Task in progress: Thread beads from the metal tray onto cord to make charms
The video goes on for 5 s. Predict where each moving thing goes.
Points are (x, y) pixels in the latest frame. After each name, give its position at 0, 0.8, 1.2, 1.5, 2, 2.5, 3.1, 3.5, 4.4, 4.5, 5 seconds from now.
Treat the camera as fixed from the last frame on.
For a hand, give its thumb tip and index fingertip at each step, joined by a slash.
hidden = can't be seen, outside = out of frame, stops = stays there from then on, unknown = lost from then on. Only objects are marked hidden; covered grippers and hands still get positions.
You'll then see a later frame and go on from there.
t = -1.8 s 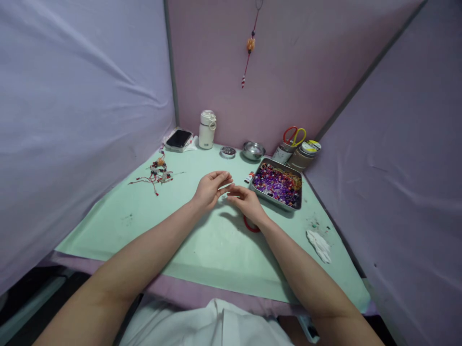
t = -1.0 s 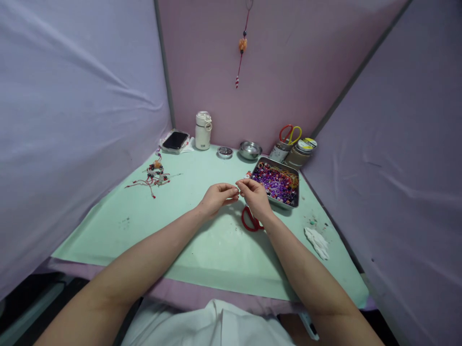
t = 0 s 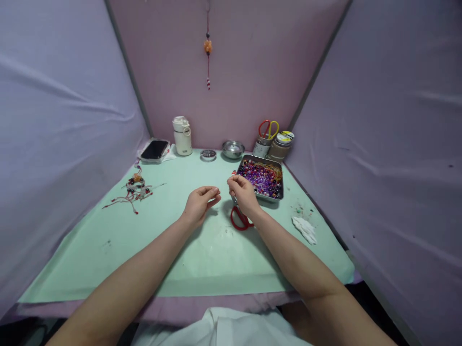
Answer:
left hand: (219, 189)/(218, 191) (213, 185)/(212, 186) (211, 185)/(210, 186) (220, 186)/(218, 188) (218, 189)/(216, 190) (217, 189)/(216, 191) (221, 191)/(221, 194) stops
right hand: (228, 180)/(229, 183) (258, 182)/(257, 183) (254, 185)/(252, 185) (252, 185)/(249, 186) (252, 185)/(250, 186) (246, 178)/(242, 179) (225, 183)/(224, 181) stops

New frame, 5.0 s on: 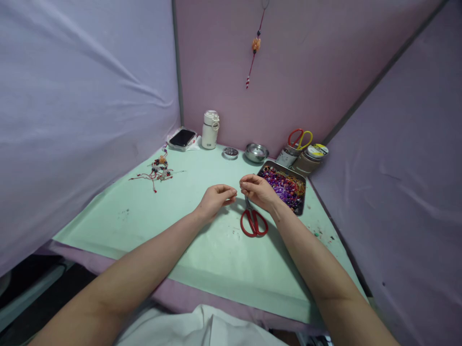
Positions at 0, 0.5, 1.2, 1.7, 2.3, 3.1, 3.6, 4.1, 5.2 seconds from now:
thin beading cord: (237, 193) (236, 193) (237, 191) (238, 191) (237, 191) (232, 186) (231, 184) (231, 185) (234, 186)
left hand: (238, 190)/(236, 193) (239, 190)/(237, 195) (240, 191)/(238, 194) (240, 189)/(236, 191) (239, 189)/(236, 190) (233, 184)/(231, 185) (232, 184)/(230, 184) (232, 183)/(230, 185) (234, 185)/(234, 188)
right hand: (242, 185)/(243, 180) (241, 186)/(241, 182) (242, 187)/(239, 183) (273, 184)/(271, 185) (269, 191)/(268, 191) (248, 176)/(248, 177) (241, 179)/(242, 181) (240, 180)/(241, 181) (235, 186)/(234, 183)

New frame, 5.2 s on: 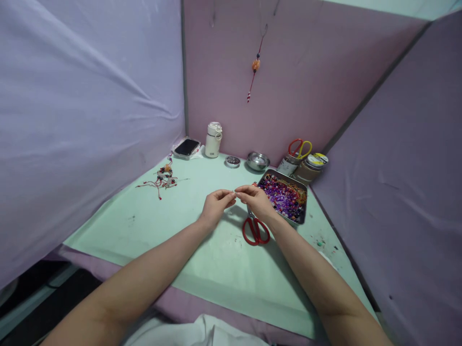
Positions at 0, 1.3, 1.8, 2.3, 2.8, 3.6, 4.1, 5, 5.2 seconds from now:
right hand: (237, 194)/(236, 191) (238, 191)/(235, 194) (237, 191)/(235, 193) (272, 185)/(271, 187) (274, 199)/(271, 199) (275, 200)/(272, 199) (272, 199)/(272, 199) (245, 192)/(245, 189) (244, 192)/(245, 190)

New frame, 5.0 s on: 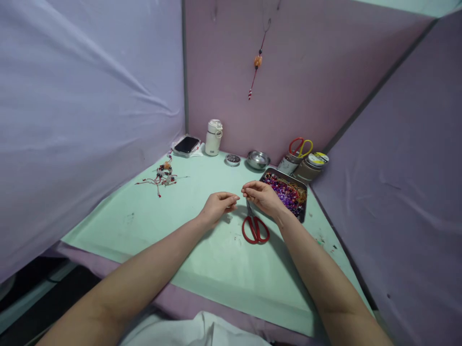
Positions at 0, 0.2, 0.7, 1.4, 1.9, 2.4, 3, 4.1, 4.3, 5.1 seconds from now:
thin beading cord: (239, 198) (239, 198) (239, 199) (239, 199) (236, 194) stops
left hand: (240, 197)/(239, 199) (241, 197)/(240, 199) (241, 198)/(240, 200) (241, 198)/(241, 201) (238, 193)/(238, 195) stops
right hand: (245, 190)/(245, 187) (244, 191)/(245, 188) (243, 192)/(242, 189) (242, 193)/(239, 190) stops

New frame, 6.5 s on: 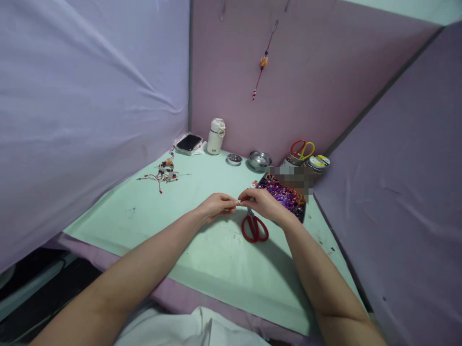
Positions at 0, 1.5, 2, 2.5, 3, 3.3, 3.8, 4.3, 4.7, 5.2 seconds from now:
left hand: (241, 202)/(239, 205) (236, 198)/(238, 201) (232, 193)/(234, 197) (233, 187)/(231, 191) (232, 186)/(228, 190) (234, 189)/(232, 187) (237, 195)/(237, 190) (239, 195)/(238, 193) (241, 200)/(241, 201) (239, 195)/(239, 197)
right hand: (241, 202)/(240, 203) (240, 200)/(237, 200) (238, 199)/(236, 198) (237, 199)/(235, 200) (237, 197)/(236, 200) (239, 195)/(239, 197) (239, 196)/(240, 200) (240, 197)/(241, 201) (240, 195)/(240, 199) (240, 192)/(240, 195)

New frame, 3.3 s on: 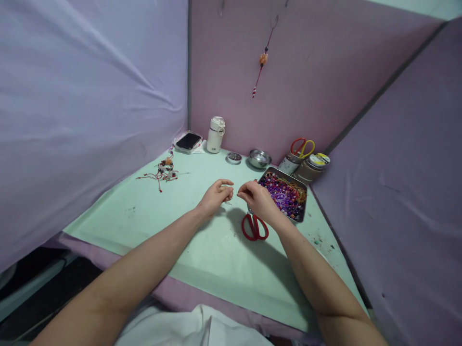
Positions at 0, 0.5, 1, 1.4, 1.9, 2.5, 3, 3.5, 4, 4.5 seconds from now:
thin beading cord: (235, 195) (237, 196) (238, 197) (240, 198) (240, 194) (233, 192) (224, 203) (223, 204) (234, 190) (237, 190)
left hand: (234, 188)/(232, 185) (237, 193)/(237, 188) (239, 194)/(238, 192) (241, 198)/(241, 200) (239, 193)/(239, 195) (236, 189)/(236, 192) (223, 177)/(222, 179) (221, 178)/(220, 178) (238, 190)/(238, 193) (238, 190)/(237, 193)
right hand: (239, 194)/(239, 196) (239, 195)/(240, 199) (240, 195)/(241, 200) (240, 194)/(241, 198) (240, 190)/(240, 194) (233, 196)/(234, 198) (226, 203)/(226, 202) (224, 204)/(226, 203) (237, 189)/(234, 189) (239, 188)/(239, 191)

